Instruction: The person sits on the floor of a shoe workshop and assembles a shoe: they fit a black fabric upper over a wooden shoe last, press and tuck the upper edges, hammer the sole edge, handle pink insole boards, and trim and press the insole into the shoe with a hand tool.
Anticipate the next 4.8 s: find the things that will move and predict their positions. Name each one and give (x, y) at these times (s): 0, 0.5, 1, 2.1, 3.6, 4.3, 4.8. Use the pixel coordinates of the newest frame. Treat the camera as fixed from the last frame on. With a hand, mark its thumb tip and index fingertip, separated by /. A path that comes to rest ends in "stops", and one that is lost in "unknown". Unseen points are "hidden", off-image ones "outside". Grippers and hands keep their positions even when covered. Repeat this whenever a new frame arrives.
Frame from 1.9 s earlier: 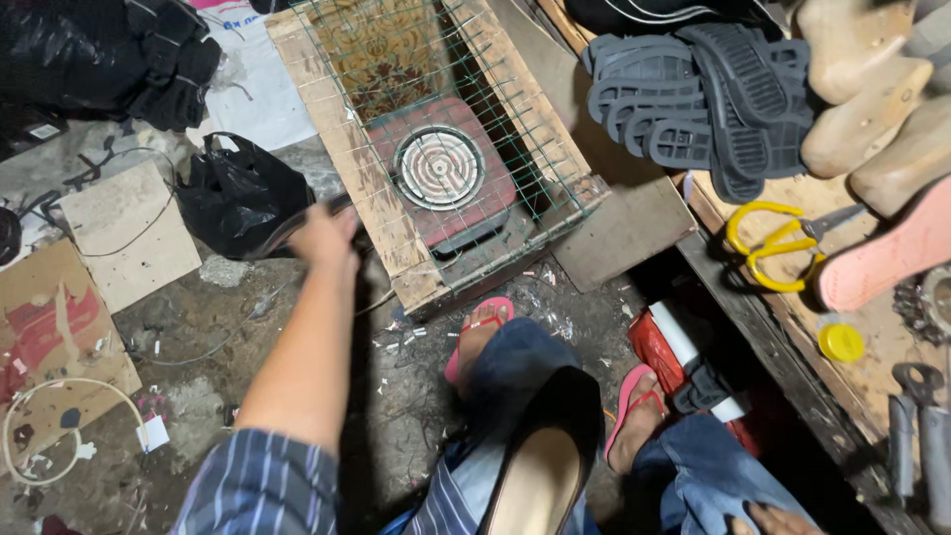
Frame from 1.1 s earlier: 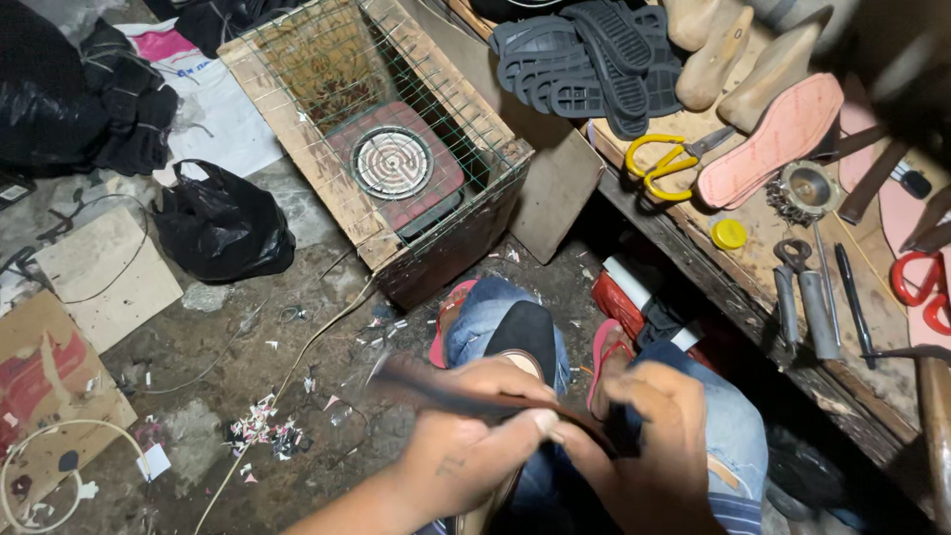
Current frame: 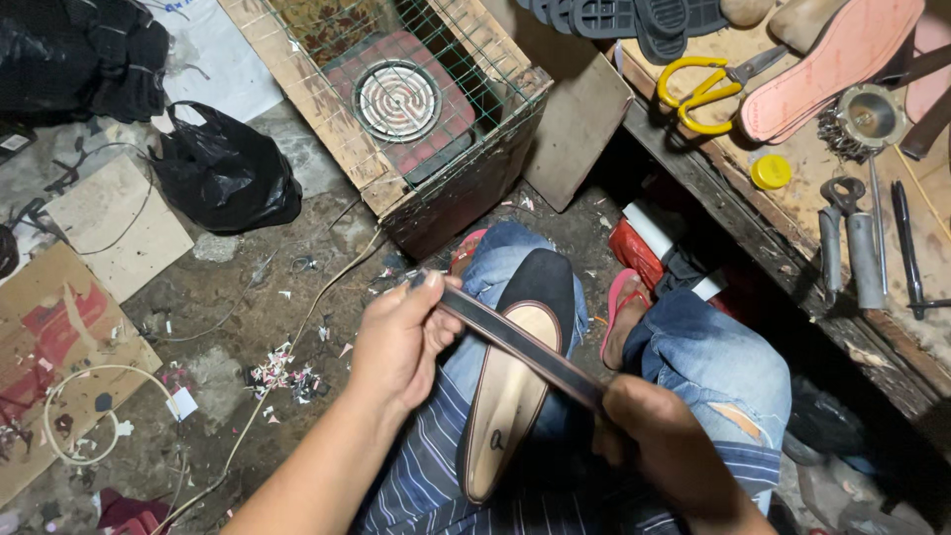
black strap with brown trim: (517, 342) (534, 352) (601, 426) (640, 448) (645, 369) (641, 351) (649, 366)
black shoe on a wooden last: (516, 372) (530, 357) (589, 388) (610, 407) (619, 345) (610, 337) (613, 347)
left hand: (430, 281)/(449, 294) (493, 345)/(509, 351) (550, 386)/(574, 403) (603, 408)/(656, 441) (627, 376)/(639, 308) (626, 356)/(630, 304) (638, 372)/(635, 320)
right hand: (605, 401)/(600, 429) (584, 373)/(564, 397) (666, 445)/(636, 447) (684, 455)/(667, 449) (664, 322)/(653, 310) (663, 326)/(644, 307) (669, 352)/(647, 323)

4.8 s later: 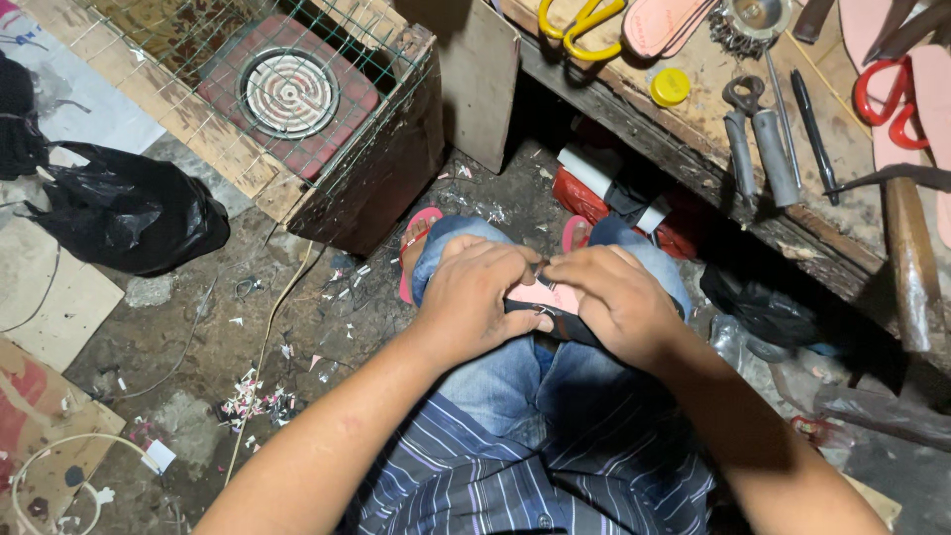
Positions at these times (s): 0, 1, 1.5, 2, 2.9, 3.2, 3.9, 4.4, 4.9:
black strap with brown trim: (556, 321) (557, 323) (541, 289) (561, 301) (543, 307) (532, 292) (536, 293) (546, 308) (513, 259)
black shoe on a wooden last: (550, 302) (564, 304) (564, 312) (582, 293) (555, 295) (554, 291) (555, 289) (575, 290) (516, 296)
wooden-handled hammer: (908, 245) (908, 245) (908, 245) (908, 234) (619, 318) (612, 330) (629, 333) (878, 244) (914, 232)
left hand: (545, 330)/(529, 276) (541, 316)/(532, 306) (538, 319)/(541, 273) (546, 297)/(542, 277) (537, 305)/(507, 254) (518, 292)/(512, 256) (534, 326)/(507, 248) (540, 335)/(546, 239) (448, 249)/(562, 281)
right hand: (576, 301)/(546, 276) (577, 302)/(558, 281) (556, 320)/(554, 292) (804, 250)/(853, 221) (625, 384)/(637, 331) (612, 397)/(633, 340) (622, 386)/(631, 354) (880, 317)/(946, 279) (928, 318)/outside

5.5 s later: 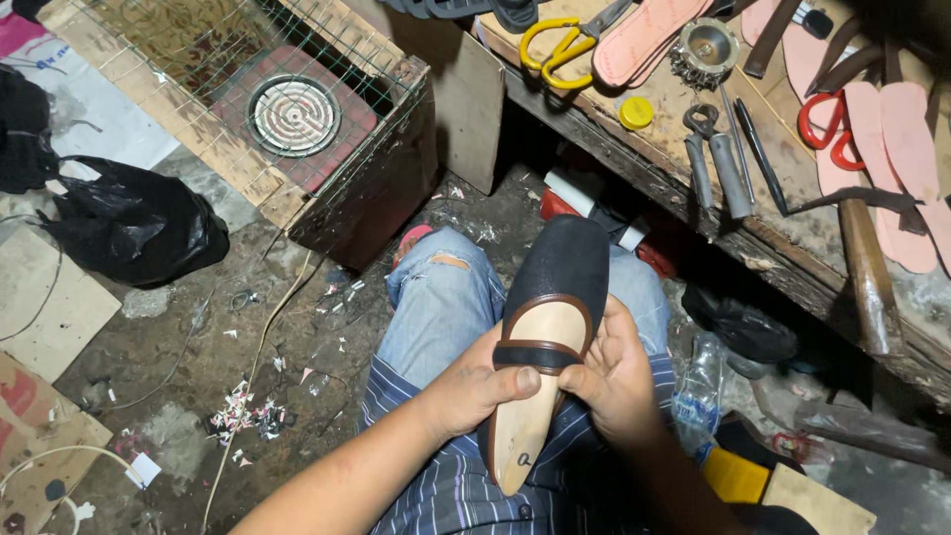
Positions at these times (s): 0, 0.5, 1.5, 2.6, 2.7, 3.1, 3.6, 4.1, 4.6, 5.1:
black strap with brown trim: (536, 355) (513, 279) (575, 216) hidden hidden hidden hidden hidden hidden hidden
black shoe on a wooden last: (545, 342) (505, 300) (559, 227) hidden hidden hidden hidden hidden hidden hidden
left hand: (527, 370)/(562, 331) (468, 274)/(519, 278) (487, 254)/(495, 218) unknown
right hand: (565, 372)/(579, 284) (505, 419)/(546, 297) (689, 232)/(652, 232) (680, 184)/(688, 177) (681, 183)/(688, 175) (703, 195)/(708, 195) (675, 240)/(673, 229) (652, 281)/(698, 246) (656, 202)/(673, 182) (657, 201)/(675, 183)

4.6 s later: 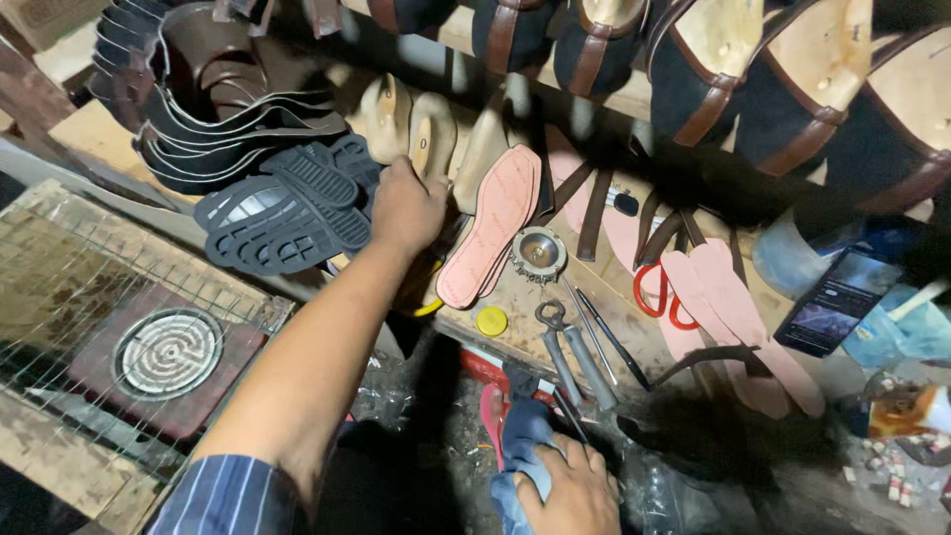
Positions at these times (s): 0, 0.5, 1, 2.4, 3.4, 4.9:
bare wooden shoe last: (431, 141) (427, 148) (446, 493) outside outside outside
left hand: (443, 182)/(412, 168) (412, 157)/(413, 176) outside outside outside outside
right hand: (519, 482)/(536, 444) (518, 486)/(536, 449) outside/(562, 522) outside outside outside

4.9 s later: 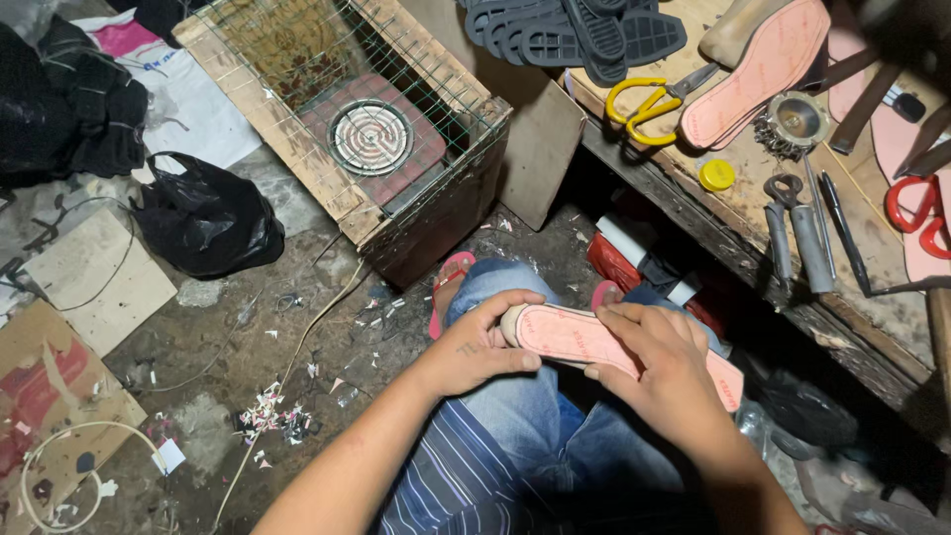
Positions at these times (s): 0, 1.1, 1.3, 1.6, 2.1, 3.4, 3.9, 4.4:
wooden-handled hammer: (939, 320) (939, 320) (939, 320) (947, 338) (885, 409) (842, 415) (747, 415) (767, 431)
bare wooden shoe last: (582, 354) (679, 370) (669, 382) stops
pink insole with brown leather face: (617, 348) (619, 399) (607, 402) (587, 393) (621, 399) (608, 182) (558, 280) (601, 287)
left hand: (531, 360)/(542, 299) (596, 356)/(604, 321) (590, 324)/(592, 310) (569, 306)/(578, 295) (604, 310)/(615, 307) (546, 262)/(555, 241) (584, 324)/(599, 304) (625, 389)/(646, 318)
right hand: (591, 375)/(601, 312) (628, 434)/(602, 399) (735, 382)/(756, 347) (908, 387)/outside (862, 444)/(867, 401) (777, 440)/(780, 400) (713, 437)/(726, 408) (735, 444)/(738, 417)

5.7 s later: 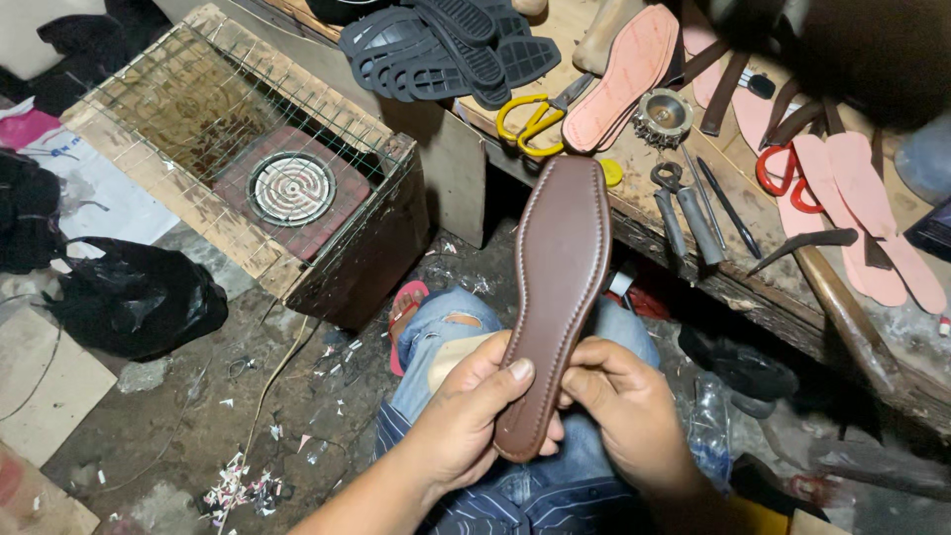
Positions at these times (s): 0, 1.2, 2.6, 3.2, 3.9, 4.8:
bare wooden shoe last: (468, 360) (468, 360) (517, 354) (525, 364) (514, 331) (506, 322)
pink insole with brown leather face: (553, 305) (508, 433) (537, 345) (538, 352) (513, 361) (504, 356)
left hand: (527, 367)/(555, 354) (494, 366)/(501, 351) (470, 381)/(470, 315) (468, 348)/(471, 320) (419, 358)/(427, 325) (413, 353)/(424, 322)
right hand: (578, 373)/(559, 363) (525, 398)/(523, 377) (533, 380)/(514, 317) (543, 390)/(534, 314) (622, 385)/(626, 364) (607, 373)/(616, 365)

